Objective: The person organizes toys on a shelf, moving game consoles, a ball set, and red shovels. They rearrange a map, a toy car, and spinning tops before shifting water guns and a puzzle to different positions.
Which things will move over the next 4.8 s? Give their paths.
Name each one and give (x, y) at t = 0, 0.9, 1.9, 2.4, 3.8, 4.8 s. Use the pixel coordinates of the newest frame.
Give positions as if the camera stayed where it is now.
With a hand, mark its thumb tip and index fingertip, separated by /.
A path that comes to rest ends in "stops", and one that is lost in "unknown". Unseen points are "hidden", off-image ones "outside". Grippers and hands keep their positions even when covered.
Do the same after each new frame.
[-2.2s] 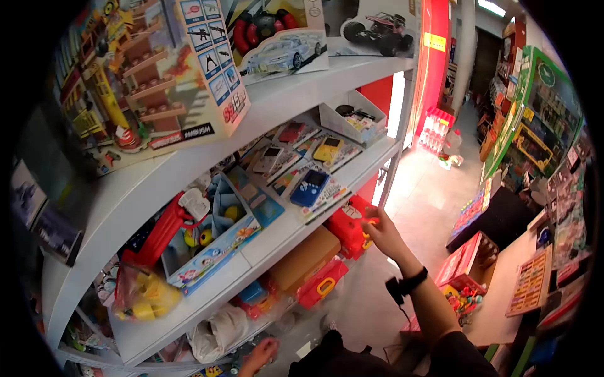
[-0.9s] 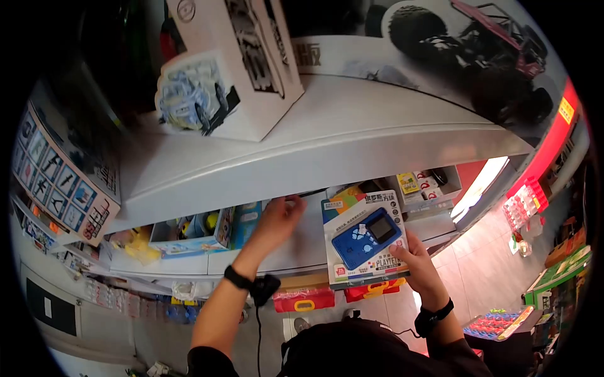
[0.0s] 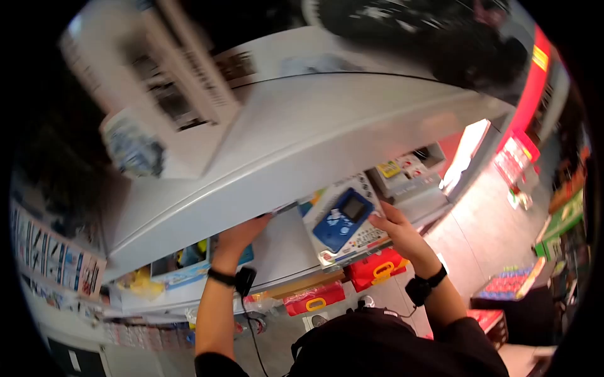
white handheld game console pack: hidden (348, 226) (459, 254) (476, 260) (359, 245) (412, 248)
left hand: (270, 217)/(255, 194) (354, 267)/(336, 212) (313, 138)/(305, 146) (321, 149)/(316, 132) (308, 257)/(303, 238) (297, 187)/(297, 177)
right hand: (371, 217)/(366, 203) (376, 211)/(373, 205) (469, 273)/(467, 246) (481, 280)/(480, 259) (386, 251)/(378, 224) (435, 260)/(434, 222)

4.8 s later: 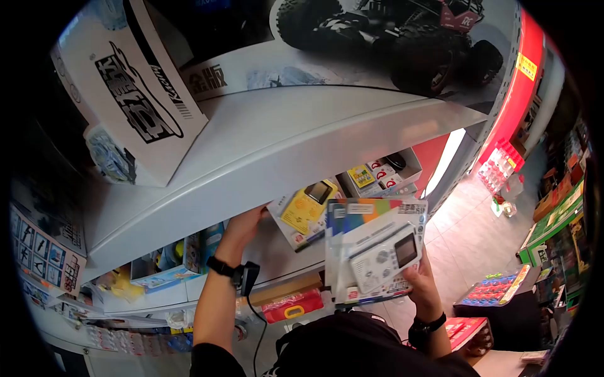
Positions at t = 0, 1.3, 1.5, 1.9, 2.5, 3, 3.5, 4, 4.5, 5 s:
white handheld game console pack: (382, 257) (285, 218) (292, 214) (296, 217) (295, 232) (306, 233) (305, 231) (303, 232) (305, 224) (307, 206)
left hand: (271, 195)/(271, 186) (279, 241)/(241, 208) (286, 235)/(244, 203) (287, 238)/(253, 203) (239, 243)/(241, 214) (213, 177)/(212, 162) (212, 173)/(211, 161) (196, 189)/(195, 174) (232, 210)/(222, 188) (301, 233)/(268, 193)
right hand: (406, 270)/(407, 232) (301, 235)/(310, 186) (304, 230)/(313, 185) (306, 234)/(316, 189) (311, 249)/(324, 199) (320, 254)/(337, 204) (319, 252)/(336, 202) (317, 252)/(332, 199) (320, 244)/(331, 188) (324, 224)/(327, 182)

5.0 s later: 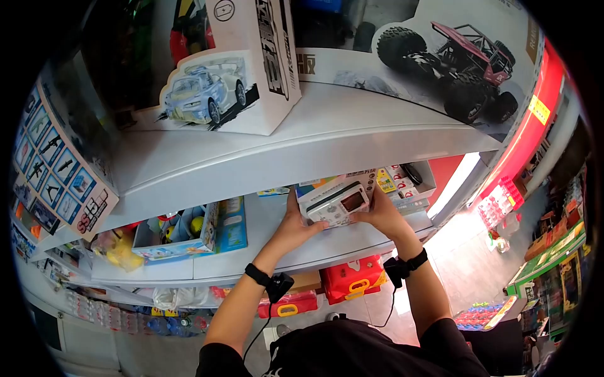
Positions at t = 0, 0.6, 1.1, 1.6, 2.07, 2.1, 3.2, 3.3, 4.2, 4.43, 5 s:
light blue display box of balls: (176, 234) (176, 234) (176, 234) (176, 234) (176, 234) (176, 234) (169, 237) (165, 237) (174, 231) (181, 230) (195, 228)
bunch of red toy shovels: hidden hidden hidden hidden hidden hidden (122, 229) (122, 229) (94, 241) (90, 238) (99, 246)
left hand: (326, 224)/(300, 184) (325, 211)/(295, 178) (335, 209)/(310, 182) (335, 214)/(302, 181) (334, 221)/(302, 185) (334, 221)/(302, 185) (149, 268)/(137, 247) (141, 264)/(130, 243) (138, 214)/(140, 201) (130, 209)/(132, 198) (94, 249)/(92, 228)
right hand: (351, 218)/(357, 182) (361, 199)/(366, 167) (358, 184)/(365, 160) (361, 177)/(365, 157) (367, 178)/(371, 155) (367, 178)/(371, 155) (204, 257)/(194, 241) (194, 256)/(185, 239) (192, 246)/(191, 236) (208, 241)/(206, 231) (225, 245)/(226, 235)

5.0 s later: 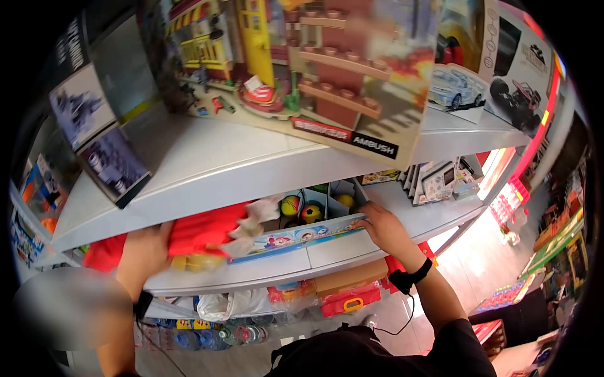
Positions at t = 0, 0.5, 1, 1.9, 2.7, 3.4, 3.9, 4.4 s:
light blue display box of balls: (310, 213) (322, 214) (317, 199) stops
bunch of red toy shovels: (184, 237) (213, 326) (182, 368) outside (385, 325) (414, 333) (403, 328) (334, 361)
left hand: (170, 243)/(171, 212) (222, 357)/(217, 342) (214, 359)/(202, 353) outside unknown
right hand: (363, 222)/(363, 212) (373, 217)/(372, 207) (352, 285)/(345, 280) outside/(364, 355) (370, 362)/(377, 339) (386, 366)/(399, 339) (379, 368)/(391, 338) (354, 373)/(357, 351)

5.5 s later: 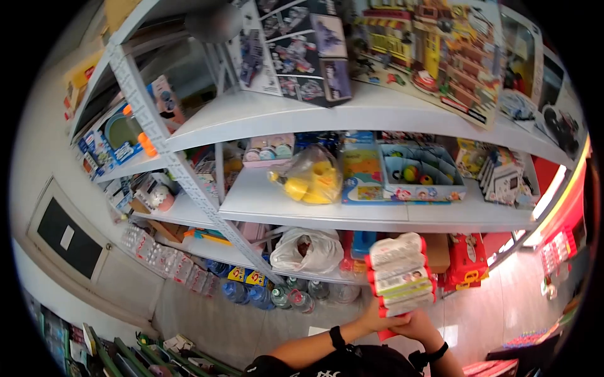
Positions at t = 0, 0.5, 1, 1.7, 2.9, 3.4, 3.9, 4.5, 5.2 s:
bunch of red toy shovels: (398, 287) (378, 310) (431, 313) (438, 317) (206, 248) (207, 241) (208, 238) (219, 200) (221, 162)
aircraft carrier building block box: (288, 52) (288, 52) (288, 52) (288, 52) (256, 45) (243, 50) (235, 54) stops
left hand: (407, 318)/(410, 293) (389, 319)/(389, 283) (402, 337)/(408, 321) (388, 317)/(397, 294) (221, 277)/(207, 261) (213, 276)/(203, 260) (220, 274)/(210, 258) (260, 242)/(258, 215) (254, 188)/(259, 167)
right hand: (390, 326)/(389, 312) (397, 324)/(406, 285) (407, 328)/(426, 288) (477, 311)/(468, 290) (272, 68)/(306, 44) (294, 64)/(306, 45) (288, 65)/(301, 51) (292, 270)/(329, 200) (306, 216)/(327, 179)

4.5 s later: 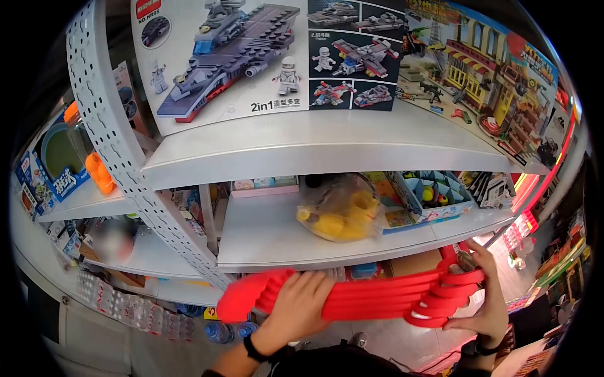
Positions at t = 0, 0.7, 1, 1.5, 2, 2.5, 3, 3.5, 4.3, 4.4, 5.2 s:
bunch of red toy shovels: (354, 298) (323, 237) (304, 203) (255, 202) (253, 205) (285, 200) (296, 205) stops
aircraft carrier building block box: (274, 52) (274, 52) (274, 52) (274, 52) (274, 52) (274, 52) (274, 52) (274, 52) (274, 52) (274, 52) (257, 39)
colorful ambush building block box: (477, 80) (477, 80) (477, 80) (477, 80) (477, 80) (477, 80) (477, 80) (477, 80) (484, 66) (484, 75) (467, 73)
white remote control sports car box: (541, 121) (541, 121) (541, 121) (541, 121) (541, 121) (541, 121) (528, 105) (527, 108) (527, 111) (536, 116) (561, 123)
left hand: (336, 311)/(334, 280) (299, 238)/(305, 209) (292, 218)/(295, 190) (299, 199)/(308, 175) (296, 199)/(299, 172) (331, 241)/(339, 227) (485, 227)/(500, 203) (532, 177)/(551, 160) (543, 159)/(550, 145) (542, 154)/(553, 143) (177, 69)/(159, 79)
right hand: (443, 331)/(471, 256) (414, 270)/(436, 227) (390, 245)/(410, 207) (397, 288)/(401, 269) (417, 283)/(414, 270) (535, 172)/(536, 163) (535, 142)/(537, 131) (537, 145)/(535, 130) (544, 154)/(545, 142) (556, 156)/(561, 146) (531, 143)/(541, 122)

